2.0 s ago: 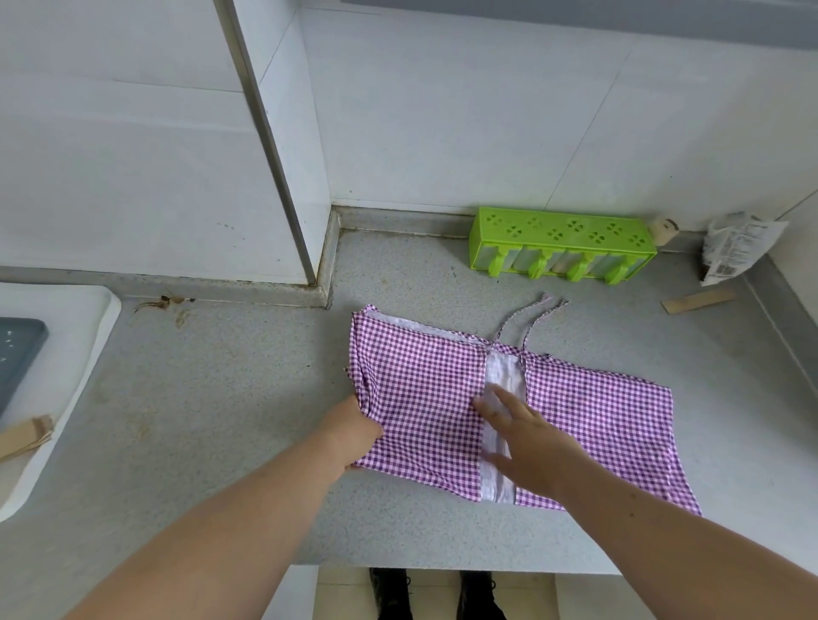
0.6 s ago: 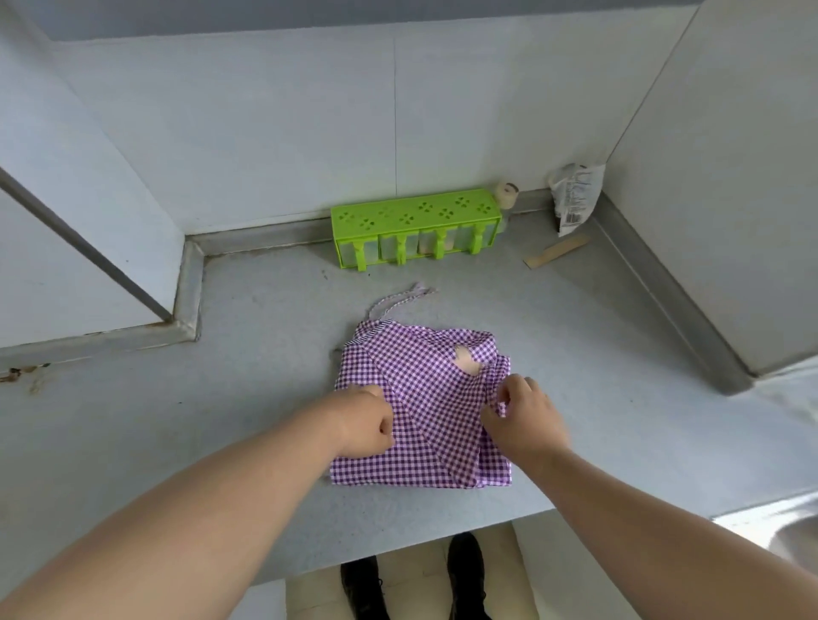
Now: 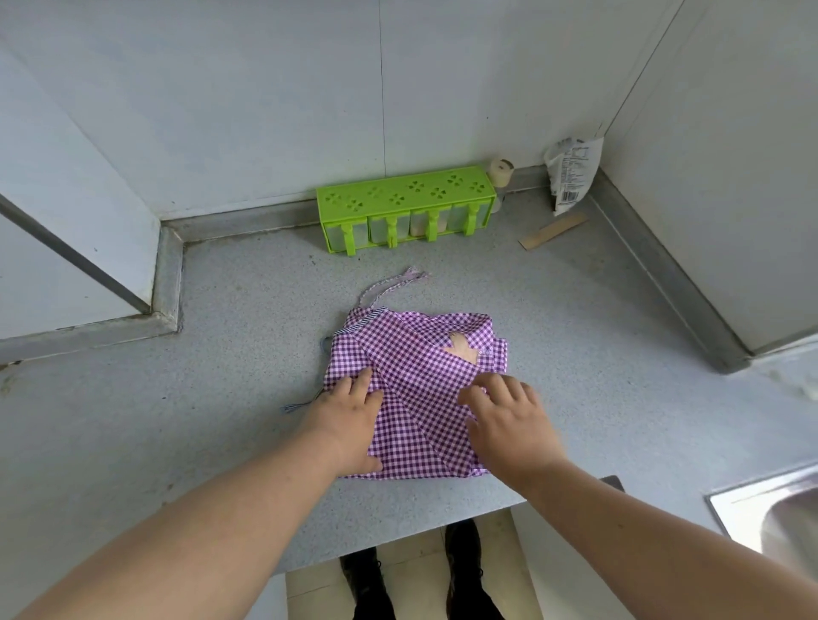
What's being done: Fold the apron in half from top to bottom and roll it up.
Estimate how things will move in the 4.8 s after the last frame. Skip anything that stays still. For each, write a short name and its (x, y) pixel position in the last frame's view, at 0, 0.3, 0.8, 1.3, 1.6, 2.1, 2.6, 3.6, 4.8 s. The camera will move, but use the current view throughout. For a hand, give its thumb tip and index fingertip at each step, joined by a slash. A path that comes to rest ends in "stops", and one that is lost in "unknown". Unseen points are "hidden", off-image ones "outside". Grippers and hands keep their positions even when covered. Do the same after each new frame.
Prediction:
purple gingham apron: (417, 394) (417, 393) (417, 394) (417, 394) (412, 391) (416, 395) (414, 396) (415, 385) (398, 380)
left hand: (382, 462)/(380, 381) (375, 469)/(383, 375) (380, 457)/(376, 358) (373, 460)/(375, 361) (376, 460)/(375, 360) (358, 469)/(369, 364) (358, 476)/(379, 413) (360, 386)/(360, 380) (354, 440)/(302, 397)
right hand: (474, 426)/(464, 402) (440, 461)/(443, 392) (414, 423)/(401, 359) (436, 404)/(464, 325) (405, 440)/(405, 348) (441, 467)/(454, 362) (438, 464)/(453, 363) (453, 402)/(454, 376) (406, 386)/(367, 344)

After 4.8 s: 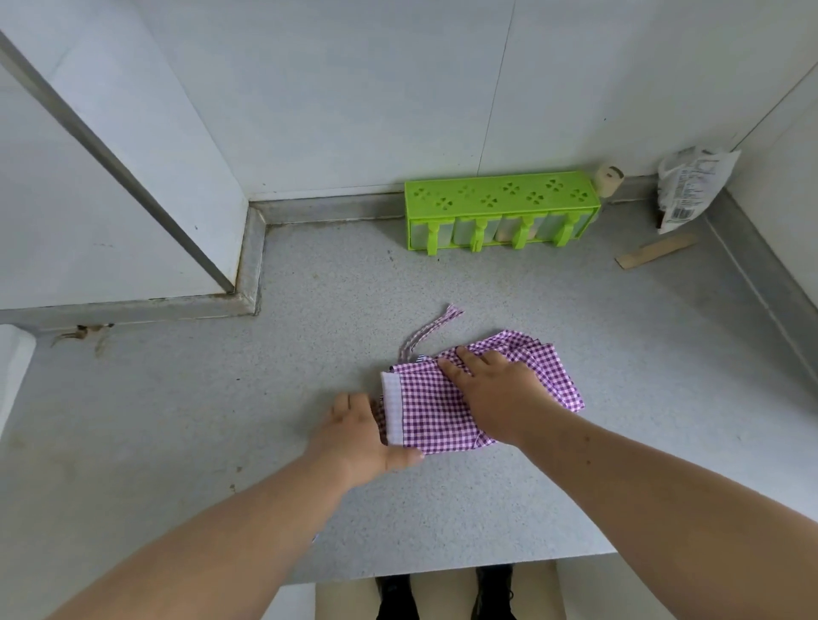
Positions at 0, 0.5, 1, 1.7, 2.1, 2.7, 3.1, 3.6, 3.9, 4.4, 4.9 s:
purple gingham apron: (473, 396) (470, 396) (466, 396) (470, 395) (469, 406) (472, 410) (474, 411) (480, 413) (494, 411) (476, 412) (473, 414)
left hand: (423, 454)/(368, 398) (348, 424)/(338, 423) (277, 391)/(286, 389) (463, 413)/(448, 362) (442, 390)/(437, 357) (459, 412)/(450, 362) (454, 406)/(446, 363) (461, 437)/(441, 368) (458, 429)/(439, 369) (458, 435)/(437, 367) (455, 434)/(433, 369)
right hand: (479, 404)/(443, 353) (480, 402)/(442, 354) (477, 398)/(442, 353) (474, 376)/(467, 346) (489, 360)/(487, 365) (495, 363)/(488, 361) (496, 389)/(495, 355) (524, 378)/(528, 340) (448, 406)/(450, 362) (508, 383)/(505, 354) (509, 384)/(504, 369)

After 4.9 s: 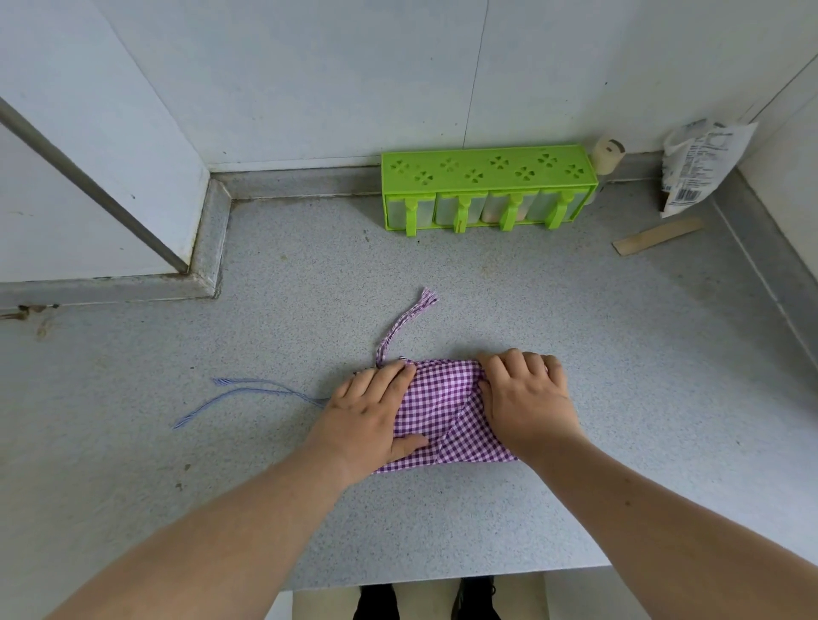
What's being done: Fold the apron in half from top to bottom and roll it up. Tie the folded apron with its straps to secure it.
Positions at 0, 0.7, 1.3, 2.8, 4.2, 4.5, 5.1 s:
purple gingham apron: (447, 412) (445, 412) (443, 409) (444, 406) (442, 478) (448, 471) (457, 475)
left hand: (425, 434)/(405, 361) (385, 411)/(381, 380) (381, 410)/(381, 377) (329, 349)/(355, 385) (473, 412)/(466, 413) (482, 392)/(476, 400) (497, 404)/(476, 402)
right hand: (487, 379)/(484, 363) (403, 353)/(380, 336) (405, 337)/(395, 333) (427, 334)/(439, 368) (483, 380)/(482, 387) (506, 387)/(505, 404) (527, 415)/(511, 424)

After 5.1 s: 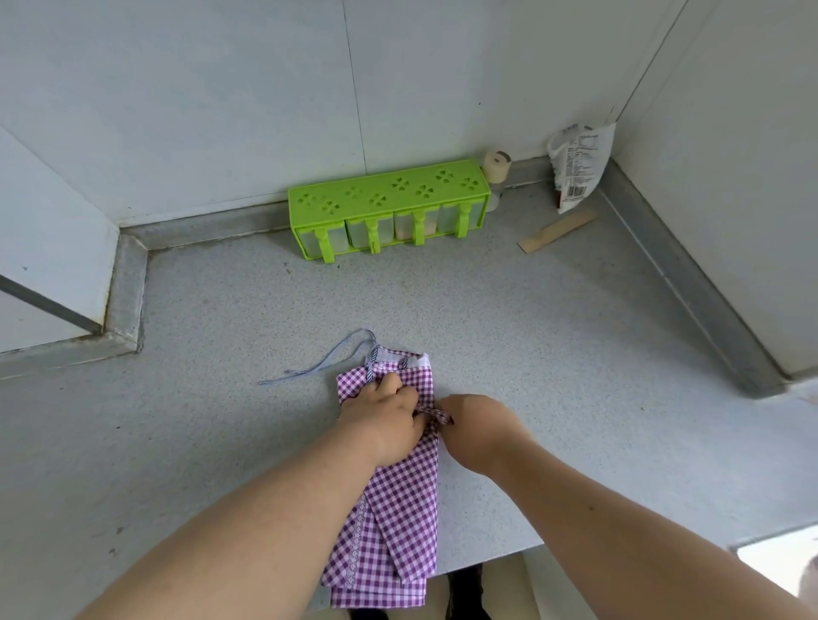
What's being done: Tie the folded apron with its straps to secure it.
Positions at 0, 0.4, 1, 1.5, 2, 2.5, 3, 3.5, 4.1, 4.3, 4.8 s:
left hand: (425, 410)/(409, 412) (422, 407)/(412, 419) (427, 404)/(427, 411) (425, 401)/(421, 413) (425, 401)/(420, 413) (416, 408)/(415, 414) (416, 402)/(412, 427) (415, 399)/(412, 418) (420, 400)/(412, 409) (420, 400)/(414, 409) (407, 382)/(408, 392)
right hand: (452, 417)/(441, 428) (454, 411)/(454, 423) (423, 388)/(434, 400) (434, 415)/(418, 403) (432, 411)/(433, 412) (445, 408)/(438, 414) (441, 381)/(441, 390) (434, 402)/(416, 401) (425, 407)/(429, 407) (431, 404)/(442, 405) (450, 432)/(462, 443)

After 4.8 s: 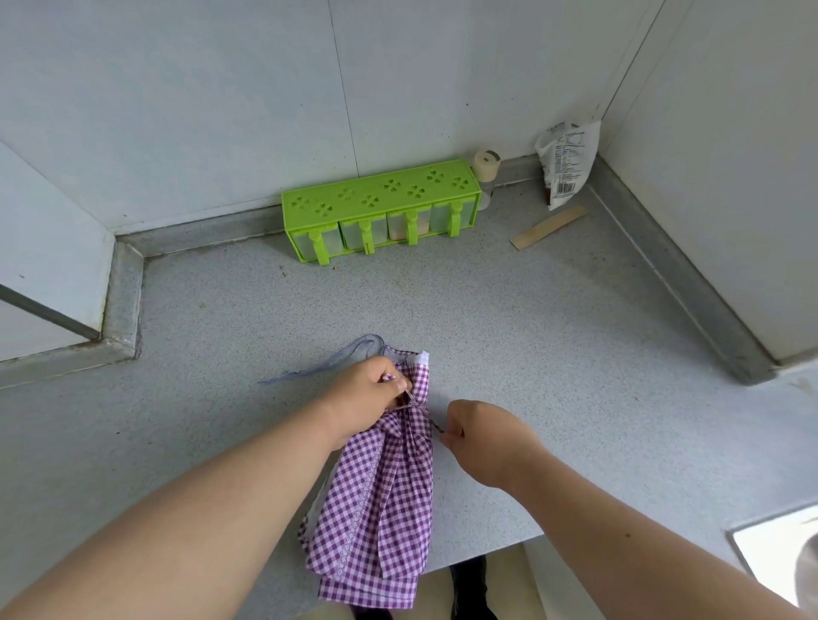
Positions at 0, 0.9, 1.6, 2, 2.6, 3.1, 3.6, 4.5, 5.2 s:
purple gingham apron: (381, 483) (388, 496) (389, 499) (391, 500) (393, 500) (390, 497) (395, 499) stops
left hand: (403, 380)/(405, 389) (412, 376)/(418, 389) (433, 414)/(434, 406) (432, 409)/(432, 405) (436, 414)/(429, 407) (429, 408)/(435, 403) (433, 408)/(442, 405) (430, 395)/(432, 398) (422, 398)/(430, 392)
right hand: (447, 428)/(459, 438) (442, 431)/(443, 436) (454, 413)/(439, 424) (441, 409)/(437, 413) (443, 406)/(436, 406) (441, 422)/(437, 422) (449, 421)/(446, 414) (444, 422)/(444, 420) (447, 443)/(447, 441)

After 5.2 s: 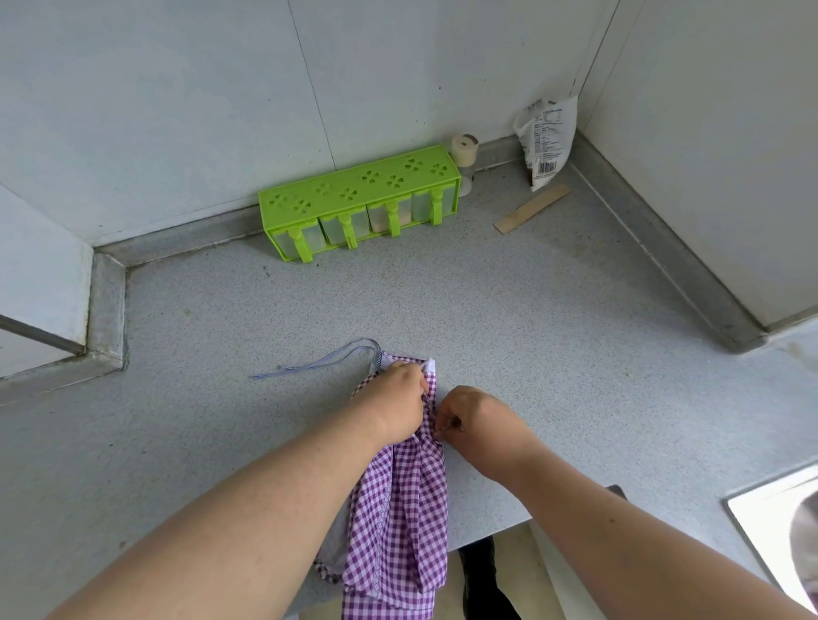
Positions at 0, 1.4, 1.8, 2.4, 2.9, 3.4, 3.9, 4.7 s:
purple gingham apron: (396, 491) (443, 502) (411, 506) (358, 509) (267, 469) (242, 488) (273, 468) (296, 451)
left hand: (413, 389)/(421, 382) (373, 365)/(381, 385) (351, 369)/(351, 383) (268, 305)/(282, 339) (163, 270)/(187, 284) (155, 285)/(170, 299) (192, 263)/(204, 272) (199, 249)/(219, 250)
right hand: (441, 432)/(441, 430) (377, 371)/(377, 400) (369, 353)/(353, 371) (333, 314)/(316, 338) (267, 265)/(250, 276) (238, 301)/(233, 308) (241, 285)/(239, 291) (220, 318)/(210, 316)

